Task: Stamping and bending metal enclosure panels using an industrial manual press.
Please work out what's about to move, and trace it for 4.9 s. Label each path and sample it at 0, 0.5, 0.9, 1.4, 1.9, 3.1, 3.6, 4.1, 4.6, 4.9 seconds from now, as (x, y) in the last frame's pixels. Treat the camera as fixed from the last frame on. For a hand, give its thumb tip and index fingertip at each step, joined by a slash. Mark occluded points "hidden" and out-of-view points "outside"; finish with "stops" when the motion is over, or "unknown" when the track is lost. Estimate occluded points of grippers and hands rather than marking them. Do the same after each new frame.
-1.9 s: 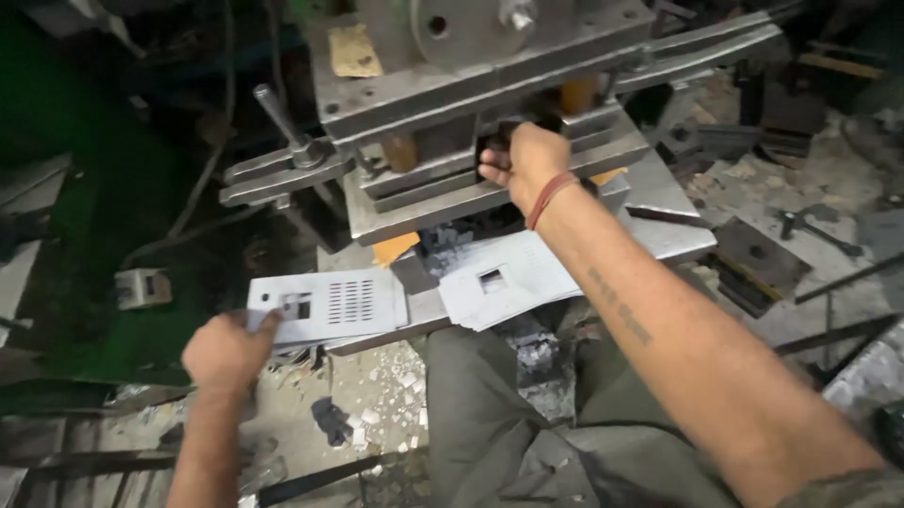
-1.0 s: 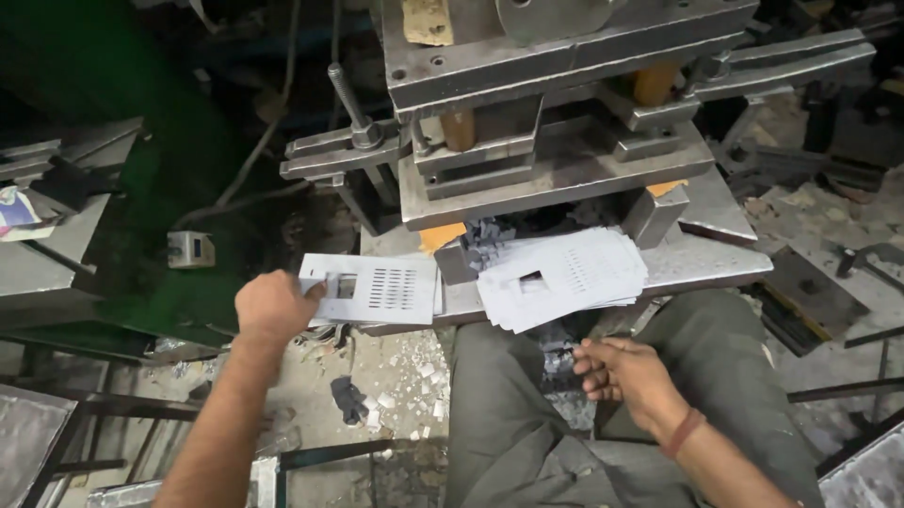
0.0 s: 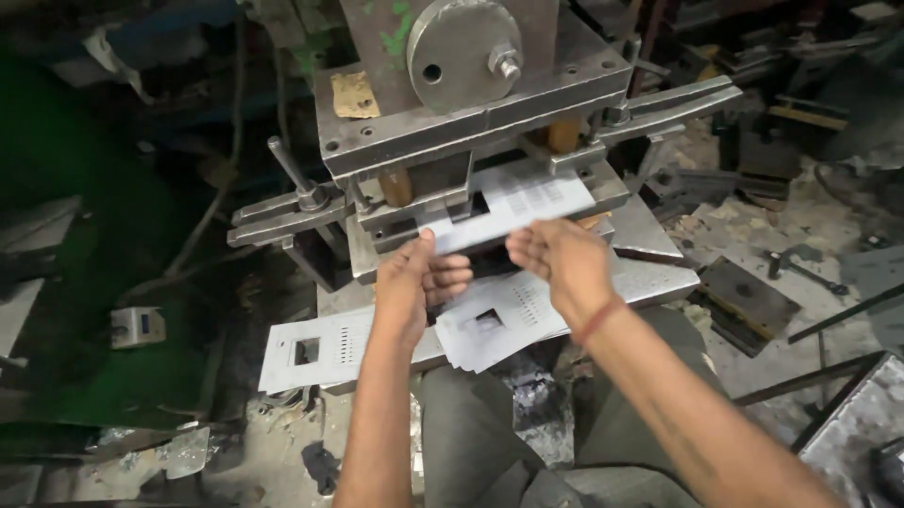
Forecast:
vented metal panel: (508, 209) (503, 167) (502, 172) (505, 240) (507, 313) stops
vented metal panel: (325, 350) (325, 350) (325, 350) (342, 345) (268, 377) (497, 170) (495, 162) (493, 179) (490, 200) (488, 214)
vented metal panel: hidden hidden hidden hidden (384, 327) (384, 327) (384, 327) (384, 327) (331, 349) (284, 347)
left hand: (423, 231)/(437, 246) (438, 352)/(452, 343) (359, 379)/(368, 362) (294, 354)/(279, 362) (196, 449)/(193, 433) (428, 367)/(437, 351) (422, 387)/(431, 369) (391, 386)/(396, 374) (298, 360)/(278, 377) (221, 365)/(217, 364)
right hand: (539, 223)/(533, 227) (515, 180)/(507, 174) (517, 188)/(502, 184) (526, 181)/(509, 186) (553, 333)/(551, 361) (519, 189)/(511, 186) (516, 173)/(509, 166) (512, 186)/(498, 185) (519, 178)/(502, 181) (527, 224)/(521, 233)

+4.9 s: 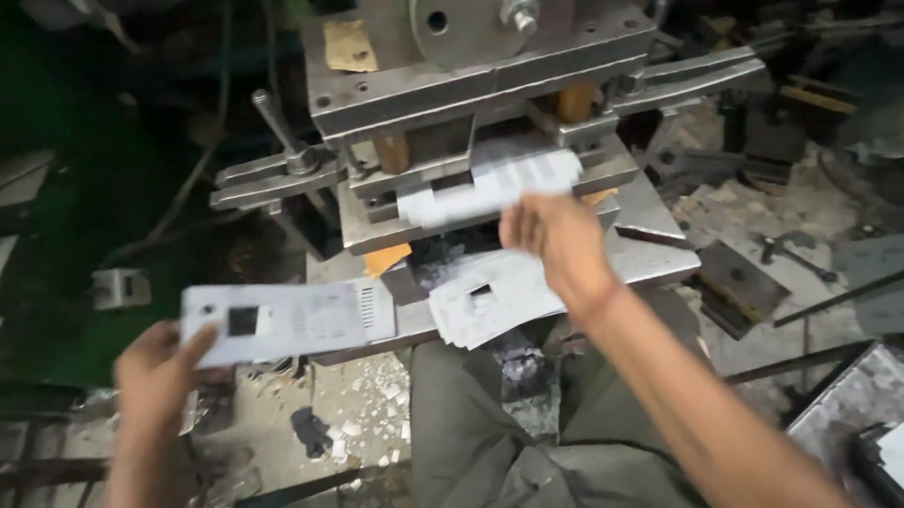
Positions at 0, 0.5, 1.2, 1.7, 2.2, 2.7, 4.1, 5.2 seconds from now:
vented metal panel: (490, 188) (501, 290) (501, 290) (501, 290) (501, 290) hidden hidden hidden
vented metal panel: (271, 320) (466, 280) (508, 120) (509, 133) (511, 150) (533, 290) (533, 290) hidden
vented metal panel: (373, 308) (373, 308) (373, 308) (373, 308) (289, 316) (416, 299) hidden (510, 299)
vented metal panel: hidden hidden hidden hidden (382, 313) (382, 313) (329, 317) (502, 256)
left hand: (205, 335)/(201, 333) (405, 317)/(399, 300) (421, 318)/(427, 299) (278, 315)/(234, 304) (228, 325)/(190, 328) (347, 339)/(320, 328) (286, 332)/(269, 335) (436, 289)/(429, 279)
right hand: (531, 200)/(524, 209) (525, 334)/(511, 325) (515, 145)/(501, 145) (512, 159)/(488, 158) (512, 167)/(499, 173) (535, 331)/(527, 336) (508, 160)/(487, 163) (545, 296)/(526, 291)

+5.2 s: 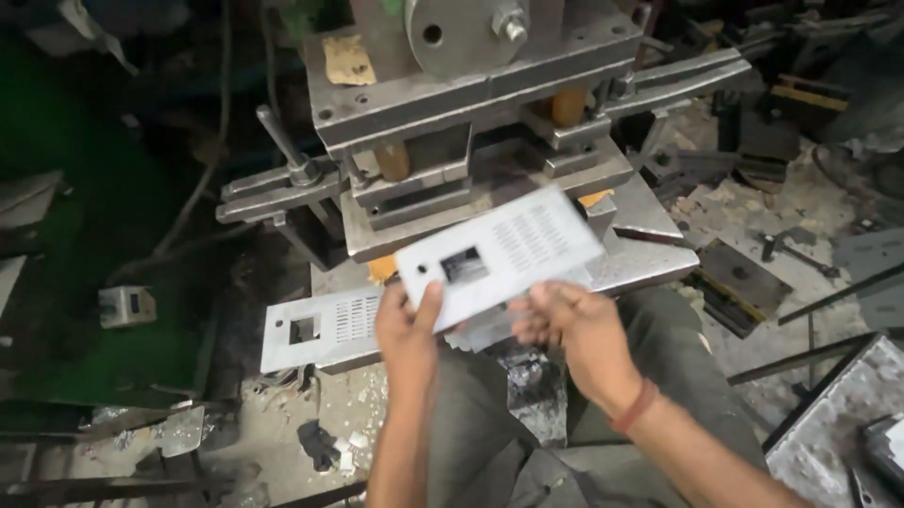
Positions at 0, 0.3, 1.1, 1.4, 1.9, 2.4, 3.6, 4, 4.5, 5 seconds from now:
vented metal panel: (497, 257) (510, 146) hidden hidden (508, 229) (491, 301) (491, 301) (491, 301) hidden hidden
vented metal panel: (325, 329) (325, 329) (325, 329) (329, 320) (248, 350) (507, 233) hidden hidden (513, 290) (513, 290)
vented metal panel: hidden hidden hidden hidden (367, 314) (367, 314) (326, 321) (298, 316) (400, 312) (516, 157)
left hand: (434, 291)/(427, 282) (437, 241)/(440, 232) (280, 333)/(275, 322) (290, 333)/(268, 342) (173, 361)/(154, 362) (441, 255)/(429, 257) (289, 336)/(266, 340) (257, 324)/(227, 324) (331, 352)/(320, 344) (436, 233)/(440, 224)
right hand: (542, 296)/(524, 292) (525, 176)/(504, 174) (505, 160)/(489, 154) (506, 158)/(491, 154) (544, 257)/(543, 269) (539, 261)/(529, 272) (503, 161)/(485, 151) (525, 152)/(508, 152) (544, 325)/(542, 338) (523, 179)/(510, 177)

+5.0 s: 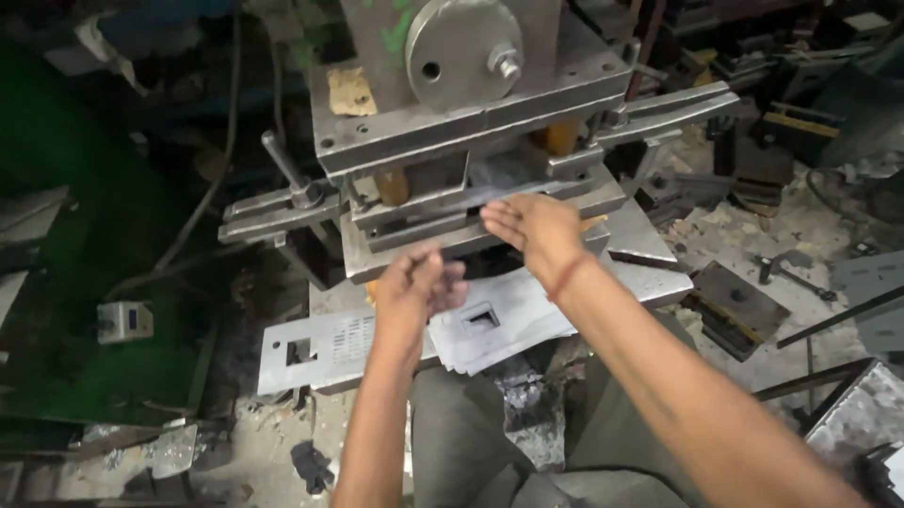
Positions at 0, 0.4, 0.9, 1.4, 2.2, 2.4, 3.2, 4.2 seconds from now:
vented metal panel: (508, 183) (507, 181) (505, 177) (503, 173) (504, 309) stops
vented metal panel: (322, 350) (322, 350) (322, 350) (336, 334) (296, 363) (287, 345) (511, 168) hidden
left hand: (432, 255)/(435, 247) (407, 356)/(414, 340) (290, 353)/(260, 354) (257, 352)/(239, 358) (199, 403)/(208, 400) (190, 425)/(191, 424) (433, 251)/(445, 247) (314, 372)/(314, 353)
right hand: (516, 203)/(504, 201) (505, 183)/(492, 176) (502, 186)/(485, 181) (508, 180)/(494, 186) (537, 372)/(534, 388) (477, 405)/(466, 399) (509, 196)/(507, 192) (496, 187)/(479, 184)

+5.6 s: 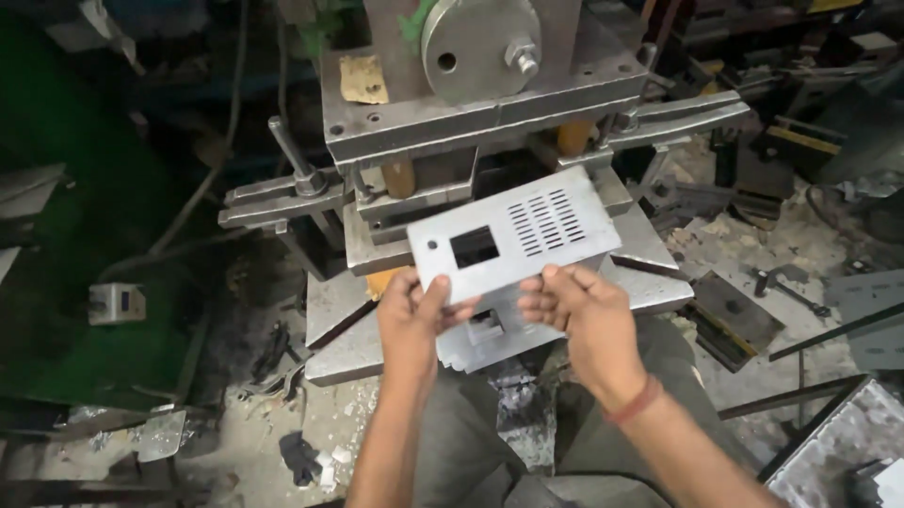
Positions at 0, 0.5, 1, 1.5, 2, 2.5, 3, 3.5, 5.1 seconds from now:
vented metal panel: (511, 234) (508, 201) (503, 202) (497, 203) (491, 204) hidden hidden hidden hidden
stack of notched metal panels: (506, 336) (506, 336) (506, 336) (506, 336) (506, 336) (523, 306) (540, 368) (592, 320) (622, 217)
left hand: (437, 277)/(429, 271) (437, 233)/(443, 234) (432, 406)/(437, 385) (429, 352)/(451, 347) (447, 347)/(466, 344) (450, 355)/(466, 356) (464, 412)/(443, 395) (504, 386)/(487, 353) (549, 301)/(488, 257)
right hand: (550, 267)/(543, 279) (544, 218)/(531, 221) (510, 169)/(497, 170) (512, 177)/(495, 171) (535, 204)/(524, 206) (592, 333)/(579, 357) (592, 347)/(570, 353) (617, 367)/(624, 314) (622, 288)/(652, 229)

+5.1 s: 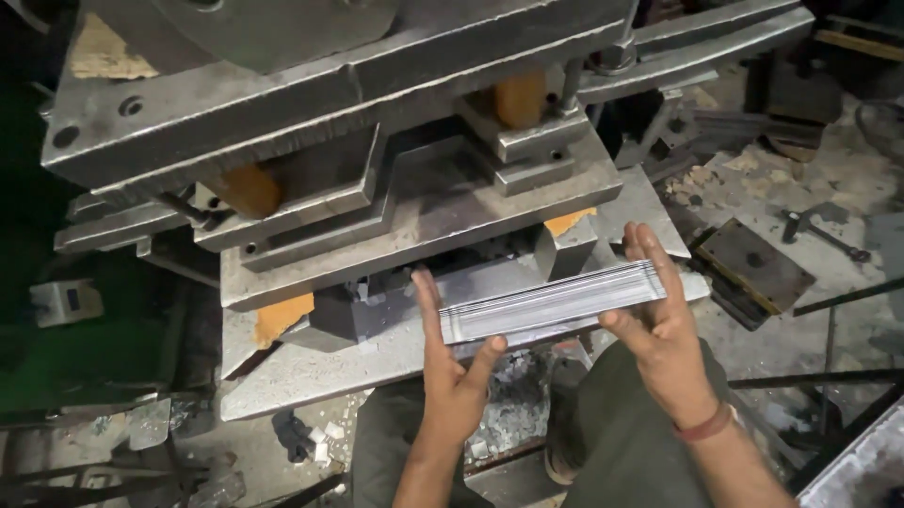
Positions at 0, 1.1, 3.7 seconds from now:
stack of notched metal panels: (551, 302) (652, 417) hidden
right hand: (600, 318)/(643, 231) (766, 443)/(764, 423) (592, 415)/(586, 398)

